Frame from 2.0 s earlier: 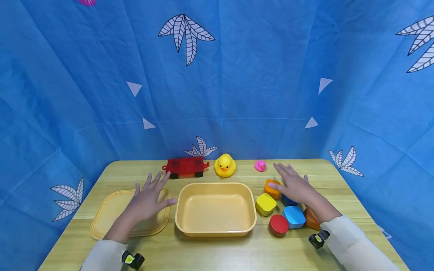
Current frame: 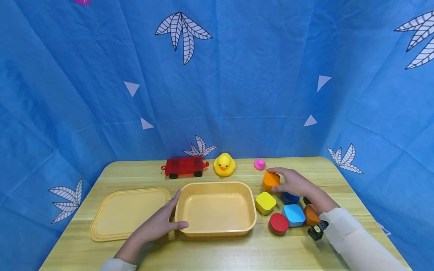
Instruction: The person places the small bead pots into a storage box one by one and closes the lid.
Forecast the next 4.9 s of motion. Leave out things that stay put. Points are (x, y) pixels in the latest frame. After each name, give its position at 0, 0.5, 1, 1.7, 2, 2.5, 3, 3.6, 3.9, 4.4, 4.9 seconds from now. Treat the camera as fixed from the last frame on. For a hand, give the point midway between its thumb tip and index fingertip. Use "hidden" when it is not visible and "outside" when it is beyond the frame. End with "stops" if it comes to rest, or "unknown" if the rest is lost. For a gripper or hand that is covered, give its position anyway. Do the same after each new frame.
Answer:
orange square bead pot: (271, 181) (260, 176) (236, 180) (207, 195) (198, 199) (194, 201) stops
right hand: (269, 179) (260, 173) (235, 178) (207, 193) (198, 197) (194, 199) (195, 197) (218, 187) (237, 185) (258, 187) (258, 197)

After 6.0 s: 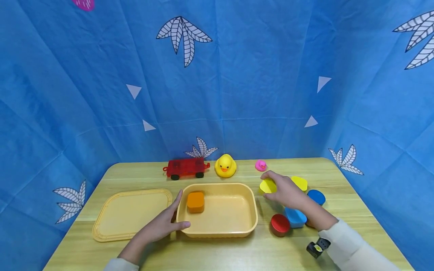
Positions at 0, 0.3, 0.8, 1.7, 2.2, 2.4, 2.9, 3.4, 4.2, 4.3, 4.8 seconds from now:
yellow square bead pot: (268, 187) (263, 184) (244, 187) (219, 199) (213, 202) stops
right hand: (263, 186) (258, 182) (239, 185) (216, 198) (210, 200) (210, 200) (211, 199) (221, 195) (243, 185) (248, 184) (275, 174)

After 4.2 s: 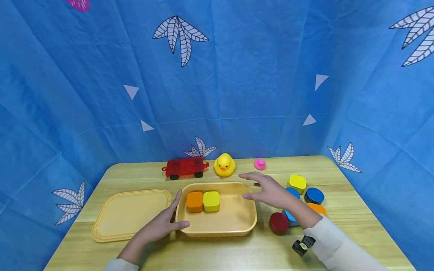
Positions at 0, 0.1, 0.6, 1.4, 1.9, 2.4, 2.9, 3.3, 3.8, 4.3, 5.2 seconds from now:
yellow square bead pot: (297, 183) (297, 183) (297, 183) (297, 183) (297, 183) (296, 177) (284, 175) (268, 180) (252, 185) (235, 192) (225, 200)
right hand: (241, 184) (246, 182) (274, 172) (294, 180) (294, 181) (292, 175) (281, 173) (266, 177) (249, 182) (234, 190) (225, 198)

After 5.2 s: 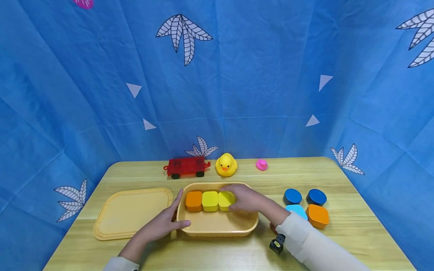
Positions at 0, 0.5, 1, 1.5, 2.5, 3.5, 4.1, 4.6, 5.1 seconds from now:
red round bead pot: (280, 225) (280, 225) (280, 225) (280, 225) (280, 225) (278, 222) (269, 205) (257, 194) (246, 191)
right hand: (226, 198) (225, 199) (230, 194) (242, 189) (276, 213) (273, 215) (266, 201) (254, 192) (245, 188)

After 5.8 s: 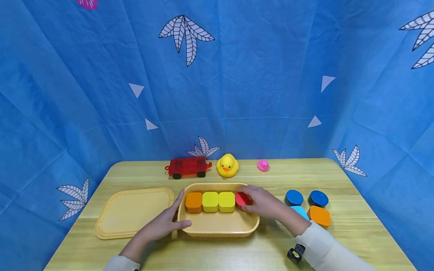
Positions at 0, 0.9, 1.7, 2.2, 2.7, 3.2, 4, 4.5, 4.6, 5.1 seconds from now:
dark blue round bead pot: (294, 198) (294, 198) (294, 198) (294, 198) (294, 198) (292, 196) (273, 190) (240, 198) (233, 200) (207, 207)
right hand: (240, 199) (245, 194) (275, 188) (289, 191) (289, 195) (288, 193) (269, 186) (236, 195) (230, 197) (206, 205)

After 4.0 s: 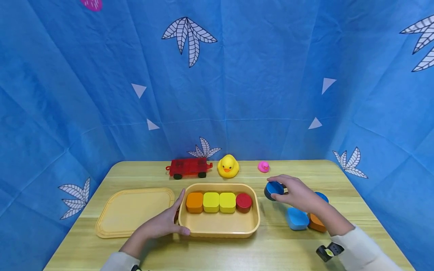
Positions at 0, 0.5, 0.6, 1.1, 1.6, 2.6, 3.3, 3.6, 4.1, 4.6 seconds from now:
dark blue round bead pot: (274, 190) (241, 198) (234, 200) (208, 208) (198, 215) (193, 219) stops
right hand: (270, 187) (237, 195) (231, 198) (207, 206) (197, 212) (194, 218) (197, 210) (205, 205) (234, 198) (266, 197)

